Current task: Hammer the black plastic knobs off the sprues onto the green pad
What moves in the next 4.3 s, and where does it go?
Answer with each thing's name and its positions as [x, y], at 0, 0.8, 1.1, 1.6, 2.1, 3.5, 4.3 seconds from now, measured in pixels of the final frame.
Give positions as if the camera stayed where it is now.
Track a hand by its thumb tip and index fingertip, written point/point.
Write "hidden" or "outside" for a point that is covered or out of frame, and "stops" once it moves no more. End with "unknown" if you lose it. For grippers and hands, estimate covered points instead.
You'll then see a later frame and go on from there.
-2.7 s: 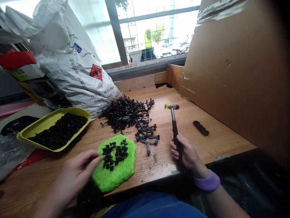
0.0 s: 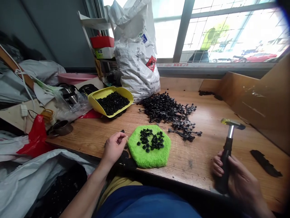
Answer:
small hammer with black handle: [227, 151] [225, 150] [225, 150] [224, 148] [162, 146] [169, 143] [169, 137]
black plastic sprue with knobs: [122, 136] [123, 137] [131, 141] [133, 141] [132, 140] [135, 138] [134, 139]
left hand: [128, 138]/[128, 139] [126, 137]/[124, 135] [134, 139]/[131, 137] [136, 139]/[133, 137] [137, 139]/[131, 137] [138, 139]/[136, 136] [138, 138]/[136, 135]
right hand: [226, 156]/[223, 157] [223, 156]/[220, 155] [224, 155]/[221, 156] [224, 153]/[219, 156] [177, 157]/[177, 161] [180, 155]/[180, 161] [177, 149]/[175, 151]

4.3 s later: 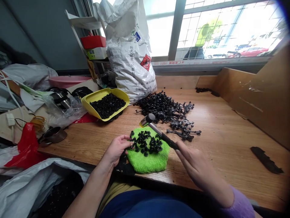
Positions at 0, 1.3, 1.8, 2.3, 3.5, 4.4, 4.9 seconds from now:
small hammer with black handle: [167, 139] hidden hidden [221, 151] [225, 151] [222, 152] [218, 151]
black plastic sprue with knobs: [180, 134] [180, 134] [180, 134] [180, 134] [154, 106] [129, 125] [112, 138]
left hand: [135, 143]/[133, 139] [70, 191]/[63, 193] [85, 172]/[77, 179] [128, 137]/[126, 135] [152, 108]/[153, 110] unknown

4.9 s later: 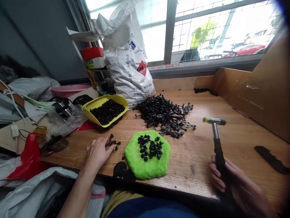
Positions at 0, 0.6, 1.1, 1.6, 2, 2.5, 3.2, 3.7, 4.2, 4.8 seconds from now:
small hammer with black handle: [219, 153] [218, 151] [220, 152] [216, 150] [216, 152] [216, 151] [169, 144] [161, 139] [152, 147] [159, 138]
black plastic sprue with knobs: [112, 144] [109, 144] [109, 144] [111, 143] [119, 140] [129, 141] stops
small black plastic knob: hidden [135, 144] [139, 137] [134, 144] [134, 144] hidden hidden hidden hidden hidden
left hand: [115, 144]/[112, 139] [133, 145]/[132, 149] [138, 137]/[138, 139] [115, 138]/[110, 140] [122, 140]/[122, 140] [131, 140]/[131, 137] stops
right hand: [224, 163]/[217, 161] [223, 163]/[216, 161] [224, 162]/[216, 161] [218, 158]/[213, 162] [220, 160]/[214, 162] [220, 162]/[214, 163] [181, 155]/[177, 158] [169, 149]/[165, 151] [166, 152]/[169, 157] [169, 148]/[168, 152]

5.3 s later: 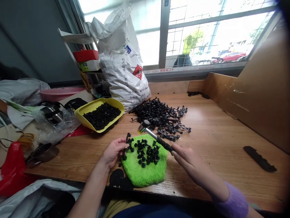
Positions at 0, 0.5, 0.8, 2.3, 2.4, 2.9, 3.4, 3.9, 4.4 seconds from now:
small hammer with black handle: [163, 144] [165, 147] [161, 144] hidden hidden [206, 153] [209, 154] [216, 154] [216, 155]
black plastic sprue with knobs: hidden hidden hidden hidden hidden [168, 135] [168, 135] [171, 130] [143, 118]
left hand: [130, 146]/[131, 142] [132, 147]/[133, 145] [133, 147]/[132, 144] outside outside unknown
right hand: [173, 152]/[169, 154] [175, 156]/[175, 162] [172, 152]/[171, 157] unknown

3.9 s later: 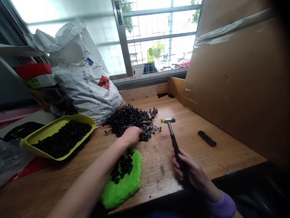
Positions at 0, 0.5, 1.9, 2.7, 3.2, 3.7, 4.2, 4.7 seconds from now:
small hammer with black handle: [175, 147] [176, 148] [172, 148] [173, 148] [172, 149] [172, 148] [151, 155] [129, 166]
black plastic sprue with knobs: [143, 135] [110, 130] [67, 182] [70, 184] [83, 176] [97, 177] [95, 179] [92, 181]
small black plastic knob: hidden hidden [97, 171] [108, 177] [108, 177] hidden hidden hidden
left hand: [139, 138]/[143, 138] [115, 128]/[115, 129] [102, 169]/[104, 166] [64, 182]/[64, 190] [86, 174]/[86, 172] [100, 173]/[96, 169] [100, 173]/[94, 172] [100, 173]/[92, 175]
right hand: [179, 154]/[177, 156] [180, 155]/[176, 156] [177, 157]/[173, 157] [178, 157]/[174, 157] [177, 157]/[173, 158] [176, 158]/[173, 159] [160, 170]/[160, 173] [143, 175]/[145, 179]

